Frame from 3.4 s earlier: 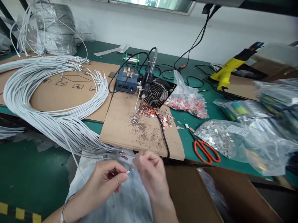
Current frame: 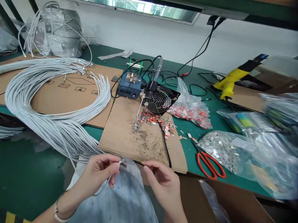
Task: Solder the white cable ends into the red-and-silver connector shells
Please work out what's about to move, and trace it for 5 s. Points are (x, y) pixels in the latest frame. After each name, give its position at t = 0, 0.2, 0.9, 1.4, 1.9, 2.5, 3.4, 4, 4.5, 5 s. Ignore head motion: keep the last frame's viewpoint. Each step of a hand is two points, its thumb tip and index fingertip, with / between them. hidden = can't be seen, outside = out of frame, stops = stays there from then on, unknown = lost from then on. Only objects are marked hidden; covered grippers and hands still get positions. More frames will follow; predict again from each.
white cable: (101, 188) (88, 180) (115, 136) (115, 138) (118, 136) stops
red-and-silver connector shell: hidden hidden hidden (150, 127) (142, 123) stops
left hand: (121, 163)/(120, 162) (116, 148)/(114, 147) (139, 122)/(133, 124) (138, 125)/(135, 127) (138, 123)/(139, 128) (139, 123)/(139, 126) (139, 122)/(140, 125) (138, 123)/(139, 125) (139, 124)/(138, 125) (140, 125)/(137, 125)
right hand: (146, 166)/(143, 165) (169, 146)/(166, 143) (151, 124)/(151, 124) (148, 127)/(148, 129) (142, 122)/(141, 123) stops

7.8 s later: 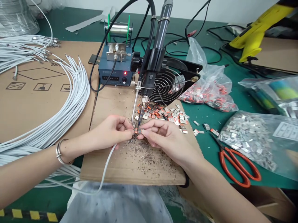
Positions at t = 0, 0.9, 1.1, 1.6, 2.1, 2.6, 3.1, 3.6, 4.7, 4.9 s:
white cable: (106, 167) outside (125, 188) (92, 207) outside outside outside outside hidden hidden
red-and-silver connector shell: (139, 131) (156, 191) (135, 182) (102, 178) (65, 174) (55, 176) (54, 173) (57, 171) hidden hidden
flat olive-brown pad: hidden hidden hidden outside (297, 186) (148, 145) (148, 157) (146, 156) (166, 166) hidden
left hand: (133, 134)/(131, 135) (143, 196)/(137, 196) (128, 198)/(123, 196) unknown
right hand: (141, 131)/(141, 130) (156, 196)/(153, 188) (189, 217)/(176, 197) outside unknown

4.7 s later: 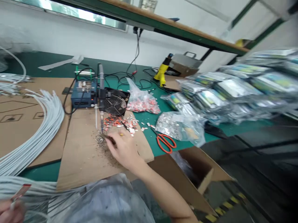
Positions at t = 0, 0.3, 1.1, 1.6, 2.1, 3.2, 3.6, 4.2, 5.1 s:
white cable: hidden hidden (67, 209) (79, 191) (79, 174) (83, 167) stops
red-and-silver connector shell: hidden hidden (91, 162) (108, 154) (106, 139) (106, 135) stops
flat olive-brown pad: (109, 139) (165, 141) hidden hidden hidden hidden hidden hidden hidden
right hand: (109, 141)/(107, 140) (171, 143)/(173, 143) unknown

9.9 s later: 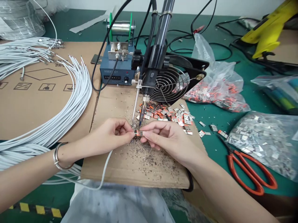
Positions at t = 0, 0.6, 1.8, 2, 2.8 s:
white cable: (105, 167) (103, 177) (106, 171) stops
red-and-silver connector shell: (140, 133) (140, 149) (140, 136) (140, 134) (142, 133)
left hand: (136, 136)/(133, 138) (137, 151)/(137, 153) (134, 137)/(135, 142) (134, 136)/(134, 142) (135, 134)/(136, 139)
right hand: (141, 134)/(140, 132) (144, 145)/(133, 144) (140, 137)/(139, 134) (139, 135)/(138, 131) (142, 134)/(140, 131)

